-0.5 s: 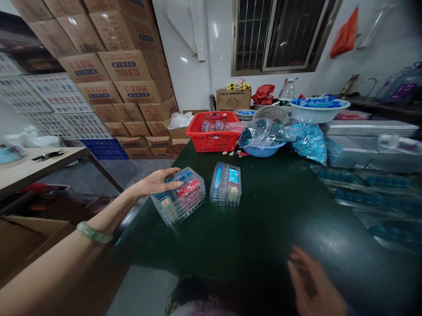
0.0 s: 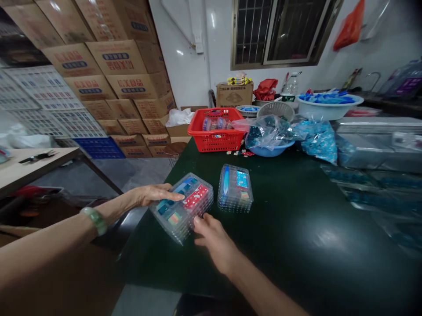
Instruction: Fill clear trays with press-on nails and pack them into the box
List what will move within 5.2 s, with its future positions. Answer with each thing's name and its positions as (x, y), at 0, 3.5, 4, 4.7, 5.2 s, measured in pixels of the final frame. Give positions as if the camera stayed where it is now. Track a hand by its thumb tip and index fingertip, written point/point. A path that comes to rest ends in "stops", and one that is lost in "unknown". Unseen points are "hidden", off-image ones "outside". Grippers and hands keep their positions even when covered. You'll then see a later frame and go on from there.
stack of filled clear trays: (182, 207) outside outside outside (349, 302)
right hand: (201, 219)/(200, 213) outside outside outside outside/(414, 280)

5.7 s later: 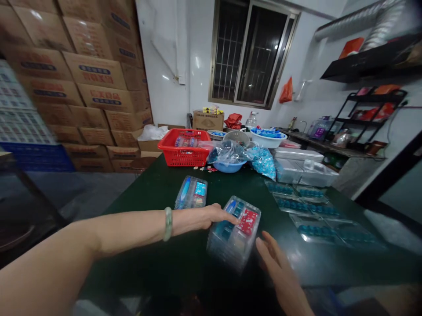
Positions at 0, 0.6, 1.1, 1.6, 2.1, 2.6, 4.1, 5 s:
stack of filled clear trays: (234, 233) (233, 232) (233, 232) (233, 232) (233, 232) (240, 206) (233, 183) (233, 183)
clear tray with blue packet: (192, 192) (192, 192) (192, 191) (191, 186) (256, 174) (303, 246) (256, 243) (255, 242)
clear tray of teal nails: (316, 232) (316, 232) (316, 232) (316, 232) hidden hidden (317, 225) (239, 225)
left hand: (242, 224)/(233, 214) (184, 187)/(181, 190) (182, 190)/(179, 193) (180, 186)/(175, 190) (184, 167)/(183, 165) (233, 223)/(251, 216) (253, 269)/(262, 241) (230, 226)/(219, 201)
right hand: (261, 237)/(262, 231) (224, 192)/(226, 185) (197, 194)/(199, 191) (198, 189)/(206, 179) (268, 185)/(274, 173) (323, 264)/(331, 251) (303, 233)/(300, 230) (231, 248)/(223, 245)

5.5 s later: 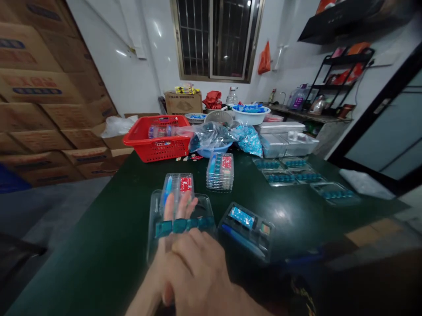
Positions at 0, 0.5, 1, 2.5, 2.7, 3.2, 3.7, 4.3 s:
clear tray with blue packet: (247, 230) (247, 230) (247, 230) (247, 230) (247, 230) (247, 230) (247, 230) (256, 231)
clear tray of teal nails: (216, 217) (196, 215) (243, 214) (252, 218) (251, 224) (252, 223) (244, 204) (261, 227)

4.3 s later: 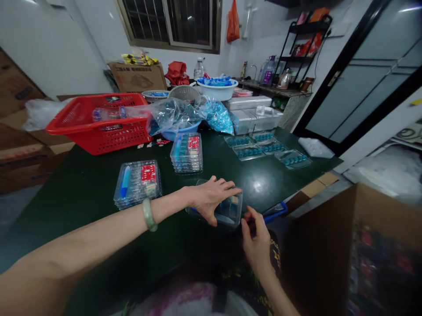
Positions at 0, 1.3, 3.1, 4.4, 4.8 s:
stack of filled clear trays: (187, 153) (187, 153) (187, 153) (193, 170) (213, 161)
clear tray with blue packet: (218, 207) (187, 158) (183, 144) (196, 161) (265, 190)
clear tray of teal nails: (221, 202) (193, 158) (182, 144) (192, 160) (261, 188)
left hand: (219, 226)/(244, 191) (179, 145)/(178, 139) unknown
right hand: (245, 220)/(247, 208) (206, 139)/(210, 135) (189, 138)/(190, 143) unknown

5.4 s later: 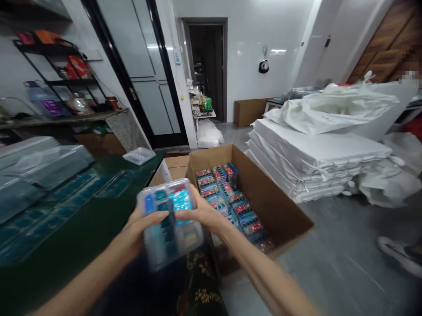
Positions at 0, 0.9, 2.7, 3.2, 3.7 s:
stack of filled clear trays: (171, 226) (206, 183) (222, 183) (234, 182) (248, 182)
clear tray with blue packet: (171, 218) (197, 188) (226, 183) (241, 181) (255, 181)
clear tray of teal nails: (166, 219) (194, 190) (224, 185) (242, 181) (255, 181)
right hand: (177, 220)/(181, 186) (217, 187)/(236, 176) (235, 188)/(231, 186) (247, 186)/(244, 184) (258, 185)/(257, 184)

